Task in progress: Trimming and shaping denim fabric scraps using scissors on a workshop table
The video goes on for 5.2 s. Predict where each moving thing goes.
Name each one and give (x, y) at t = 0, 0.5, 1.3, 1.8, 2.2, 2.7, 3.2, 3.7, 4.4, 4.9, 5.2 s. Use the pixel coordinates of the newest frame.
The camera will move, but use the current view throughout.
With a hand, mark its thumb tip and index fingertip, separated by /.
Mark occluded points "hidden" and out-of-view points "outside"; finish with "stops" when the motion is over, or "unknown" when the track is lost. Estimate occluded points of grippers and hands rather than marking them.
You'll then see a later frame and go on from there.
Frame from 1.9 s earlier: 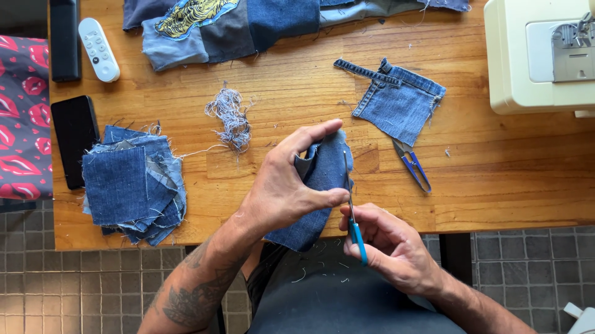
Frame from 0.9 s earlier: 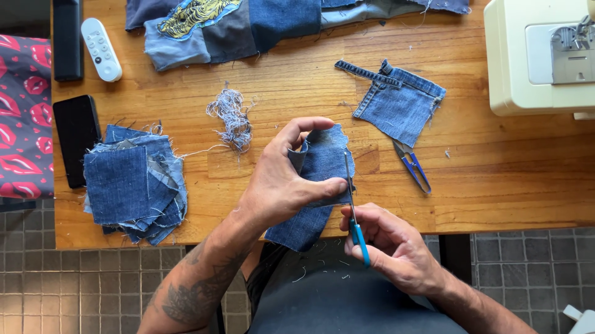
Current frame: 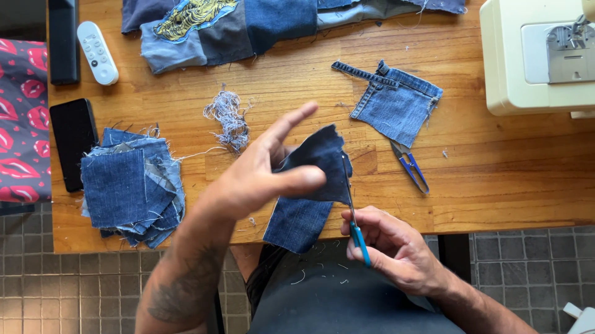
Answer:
blue-handled scissors: (353, 220) (353, 227) (385, 191) (385, 186) (386, 182) (388, 183) (393, 181) (393, 182) (396, 185) (399, 182) (401, 180)
dark denim scrap with ragged edge: (322, 165) (310, 188) (330, 192) (336, 194) (335, 188) (338, 188) (341, 187) (345, 187) (348, 193) (355, 190) (355, 188)
left hand: (320, 176)/(318, 106) (326, 195)/(328, 187) (330, 189)/(310, 200) (346, 197)/(353, 190) (347, 191)/(354, 185) (354, 191)/(360, 185) (351, 187)/(358, 183) (355, 186)/(358, 186) (359, 189)/(367, 185) (348, 187)/(355, 180) (347, 182)/(353, 180)
right hand: (357, 254)/(344, 217) (364, 256)/(348, 224) (414, 215)/(377, 192) (417, 206)/(375, 183) (418, 199)/(375, 179) (420, 202)/(377, 178) (426, 203)/(384, 178) (427, 205)/(381, 179) (430, 206)/(383, 184) (434, 201)/(387, 181) (436, 196)/(389, 183)

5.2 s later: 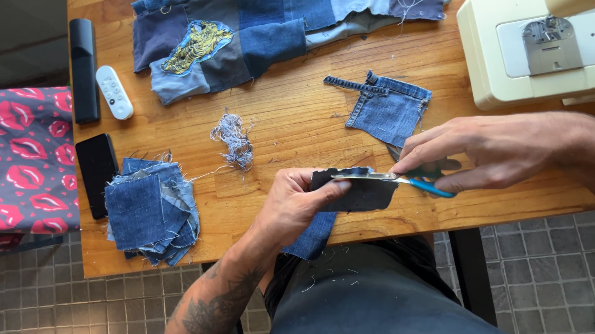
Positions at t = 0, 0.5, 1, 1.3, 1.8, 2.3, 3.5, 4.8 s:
blue-handled scissors: (397, 178) (383, 149) (371, 138) (371, 136) (371, 135) (364, 130) (360, 130) (353, 128)
dark denim scrap with ragged edge: (355, 190) (345, 163) (338, 157) (336, 156) (337, 157) (329, 152) (327, 153) (325, 155)
left hand: (347, 185)/(354, 183) (341, 154)/(344, 155) (334, 139)/(330, 147) (334, 137)/(331, 145) (334, 137)/(333, 147) (325, 127)/(332, 129) stops
right hand: (431, 190)/(386, 182) (415, 162)/(376, 156) (403, 148)/(370, 144) (402, 146)/(371, 142) (403, 143)/(369, 140) (392, 140)/(362, 134) (388, 140)/(357, 131) (381, 140)/(350, 130)

